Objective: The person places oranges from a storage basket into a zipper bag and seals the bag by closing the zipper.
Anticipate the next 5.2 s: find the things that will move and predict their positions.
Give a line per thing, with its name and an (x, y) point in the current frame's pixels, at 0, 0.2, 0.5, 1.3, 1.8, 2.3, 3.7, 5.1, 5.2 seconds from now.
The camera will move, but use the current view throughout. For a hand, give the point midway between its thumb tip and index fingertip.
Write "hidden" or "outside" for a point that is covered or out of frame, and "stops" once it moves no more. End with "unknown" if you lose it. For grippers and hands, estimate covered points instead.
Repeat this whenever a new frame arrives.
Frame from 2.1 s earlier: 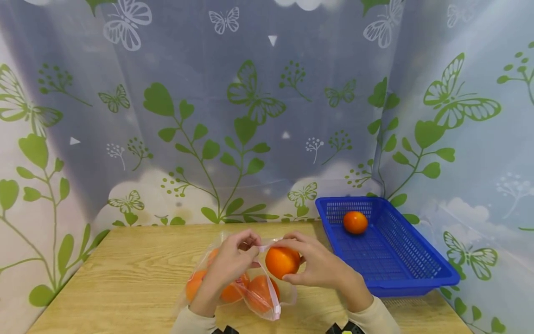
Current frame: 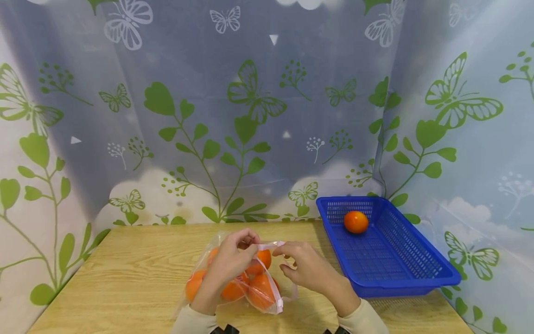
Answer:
right hand: (277, 256) (278, 256) (282, 256) (287, 253) (297, 250) (322, 244) (355, 233) (353, 223) (353, 224)

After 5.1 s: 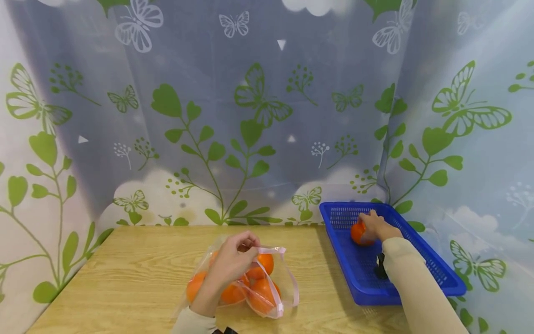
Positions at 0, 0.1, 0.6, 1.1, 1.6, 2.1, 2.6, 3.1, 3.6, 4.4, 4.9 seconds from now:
orange: (362, 233) (363, 235) (364, 237) (362, 236) (360, 233) (352, 229) (333, 238) (322, 246) (316, 249) (306, 256) (298, 264)
right hand: (356, 228) (357, 229) (355, 233) (352, 232) (349, 229) (340, 226) (325, 234) (314, 241) (308, 245) (300, 251) (292, 259)

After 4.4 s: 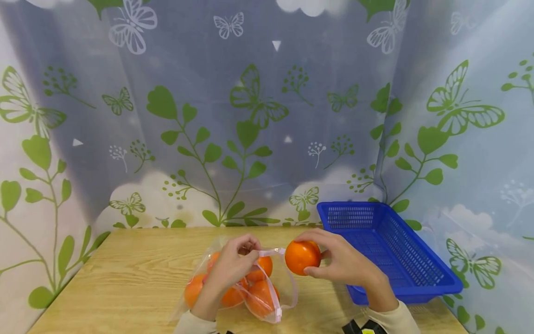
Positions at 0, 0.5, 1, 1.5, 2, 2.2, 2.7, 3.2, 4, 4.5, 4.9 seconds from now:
clear zipper bag: (240, 284) (241, 284) (240, 284) (240, 284) (241, 283) (240, 282) (240, 280) (242, 285) (249, 290) (258, 276) (264, 268)
orange: (259, 266) (259, 266) (259, 266) hidden hidden hidden hidden hidden hidden (278, 268) (289, 263)
orange: (302, 257) (294, 265) (286, 271) (281, 272) (276, 271) (274, 270) (260, 267) (252, 273) (255, 275) (258, 260) (265, 256)
left hand: (261, 248) (262, 248) (261, 248) (262, 247) (261, 246) (259, 243) (256, 238) (256, 236) (252, 233) (259, 256) (250, 250)
right hand: (297, 252) (289, 259) (282, 265) (276, 265) (272, 264) (270, 263) (268, 261) (271, 259) (282, 252) (298, 234) (305, 229)

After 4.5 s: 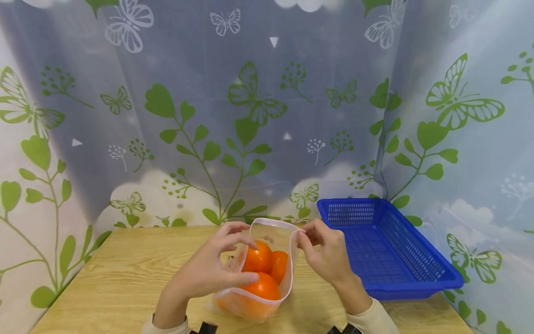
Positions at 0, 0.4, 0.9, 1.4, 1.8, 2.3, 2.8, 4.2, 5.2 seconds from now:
clear zipper bag: (257, 274) (263, 265) (268, 258) (265, 270) stops
orange: (278, 265) (288, 260) (294, 264) (297, 286) stops
orange: (257, 257) (264, 253) (270, 248) (273, 261) (274, 256) (274, 257) (274, 255) (273, 255) (275, 260)
left hand: (258, 254) (250, 247) (232, 247) (220, 230) (220, 229) (216, 230) (212, 230) (216, 224) (212, 235)
right hand: (297, 231) (305, 226) (308, 220) (316, 220) (316, 221) (318, 222) (315, 218) (224, 223) (227, 232)

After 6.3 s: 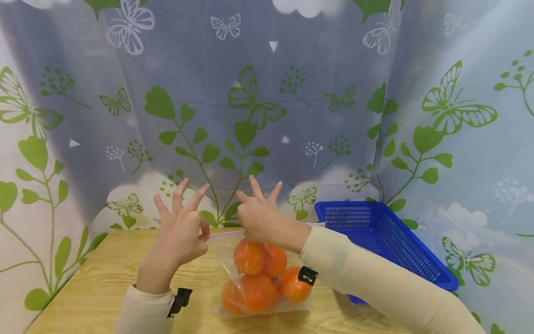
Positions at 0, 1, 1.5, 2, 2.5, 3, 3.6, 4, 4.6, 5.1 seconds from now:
clear zipper bag: (264, 271) (263, 271) (263, 271) (262, 270) (263, 271) (263, 271) (262, 271) (262, 269) (262, 263) (260, 260)
orange: (295, 285) (294, 284) (294, 284) (294, 284) (295, 284) (295, 285) (295, 285) (295, 283) (292, 276) (289, 270)
orange: (272, 261) (271, 260) (271, 260) (271, 260) (271, 260) (271, 261) (272, 261) (271, 259) (268, 254) (266, 250)
left hand: (207, 237) (204, 238) (202, 239) (203, 239) (203, 239) (203, 239) (202, 239) (206, 235) (226, 240) (231, 242)
right hand: (249, 232) (269, 230) (279, 229) (287, 229) (295, 227) (302, 224) (312, 222) (313, 222) (301, 211) (291, 219)

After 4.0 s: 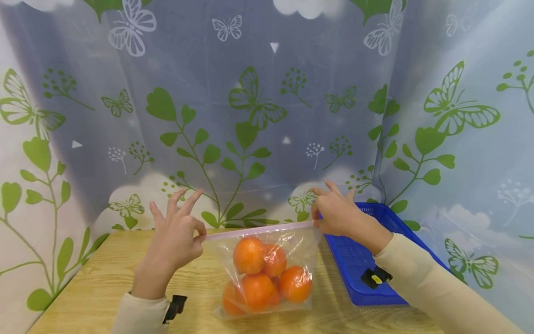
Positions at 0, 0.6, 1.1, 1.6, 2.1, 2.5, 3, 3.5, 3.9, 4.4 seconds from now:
clear zipper bag: (263, 270) (262, 264) (260, 261) (257, 277) (255, 286) (256, 284) (251, 281) (248, 282) stops
orange: (295, 284) (292, 278) (289, 271) (280, 275) (284, 286) hidden hidden hidden hidden hidden
orange: (271, 260) (269, 255) (267, 250) (265, 263) (269, 259) (270, 260) (265, 257) (261, 257) stops
left hand: (207, 236) (227, 240) (232, 243) (242, 252) (245, 258) (257, 271) (249, 268) (243, 268) stops
right hand: (314, 223) (302, 212) (292, 220) (274, 238) (273, 256) (268, 263) (264, 263) stops

